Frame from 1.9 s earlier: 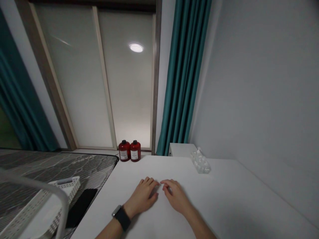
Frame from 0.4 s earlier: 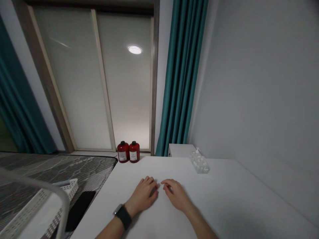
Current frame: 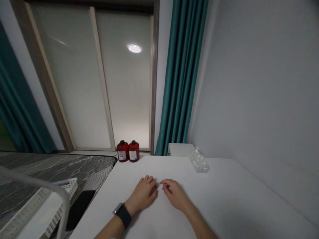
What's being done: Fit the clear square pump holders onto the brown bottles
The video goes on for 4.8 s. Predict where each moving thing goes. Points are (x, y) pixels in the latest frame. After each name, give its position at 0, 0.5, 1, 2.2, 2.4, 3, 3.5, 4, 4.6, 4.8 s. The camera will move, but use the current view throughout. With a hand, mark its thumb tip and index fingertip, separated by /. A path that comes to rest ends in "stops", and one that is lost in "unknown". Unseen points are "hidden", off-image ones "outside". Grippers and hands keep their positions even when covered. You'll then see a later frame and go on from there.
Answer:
brown bottle with white label: (134, 152) (134, 152) (134, 152) (134, 152) (134, 152) (134, 152) (134, 152) (133, 154) (140, 165) (147, 173)
small black bottle cap: (134, 141) (134, 141) (134, 141) (134, 141) (134, 141) (134, 141) (134, 141) (134, 144) (142, 153) (150, 161)
left hand: (155, 192)/(157, 190) (155, 192)/(157, 190) (155, 194)/(157, 191) (153, 195)/(157, 192) (144, 184)/(147, 186) (133, 172)/(136, 171) (126, 169)/(129, 166) (127, 169)/(129, 166) (138, 171)/(131, 158) (146, 180)/(141, 163)
right hand: (165, 187)/(159, 185) (165, 188)/(159, 185) (164, 188)/(158, 186) (165, 189)/(160, 186) (165, 190)/(160, 188) (155, 184)/(151, 183) (143, 149)/(139, 144) (137, 145)/(133, 143) (142, 153)/(145, 152) (148, 160)/(153, 159)

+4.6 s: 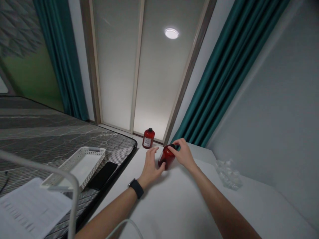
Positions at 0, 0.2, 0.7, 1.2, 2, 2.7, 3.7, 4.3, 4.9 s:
brown bottle with white label: (167, 157) (174, 168) (184, 182) (184, 185) (184, 181) (178, 179) stops
small black bottle cap: (173, 147) (182, 158) (192, 171) (193, 178) (199, 180) (194, 182) stops
left hand: (163, 162)/(160, 148) (171, 174)/(170, 156) (179, 187)/(183, 170) (185, 192)/(186, 171) (183, 193)/(189, 170) (180, 192)/(184, 169) stops
right hand: (170, 146)/(172, 146) (177, 155)/(182, 157) (187, 170)/(189, 169) (193, 179)/(188, 170) (194, 181)/(192, 176) (191, 184)/(187, 178) (191, 185)/(190, 176) stops

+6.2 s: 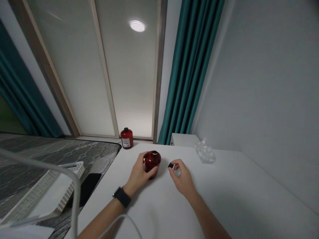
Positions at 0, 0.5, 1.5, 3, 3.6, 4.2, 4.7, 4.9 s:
brown bottle with white label: (152, 164) (152, 162) (155, 160) (155, 157) stops
small black bottle cap: (171, 166) (169, 170) (169, 169) (168, 157) stops
left hand: (155, 165)/(150, 152) (154, 164)/(147, 150) (150, 164)/(155, 153) (150, 163)/(156, 152) (151, 166)/(155, 158) (162, 181)/(169, 176) (164, 182)/(170, 179) (164, 183)/(170, 180)
right hand: (171, 167)/(171, 164) (169, 172)/(170, 173) (172, 173)/(167, 165) (170, 159)/(167, 153) (172, 173)/(168, 169) (192, 158)/(191, 156) (202, 156)/(213, 153) (202, 156)/(213, 153)

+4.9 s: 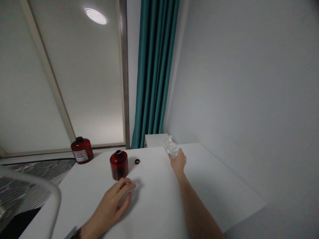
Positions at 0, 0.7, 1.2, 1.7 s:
clear square pump holder: (173, 149) (155, 162) (133, 177) (127, 187)
left hand: (128, 194)/(135, 188) (125, 190)/(133, 185) (120, 185)/(124, 176) (126, 185)/(129, 178)

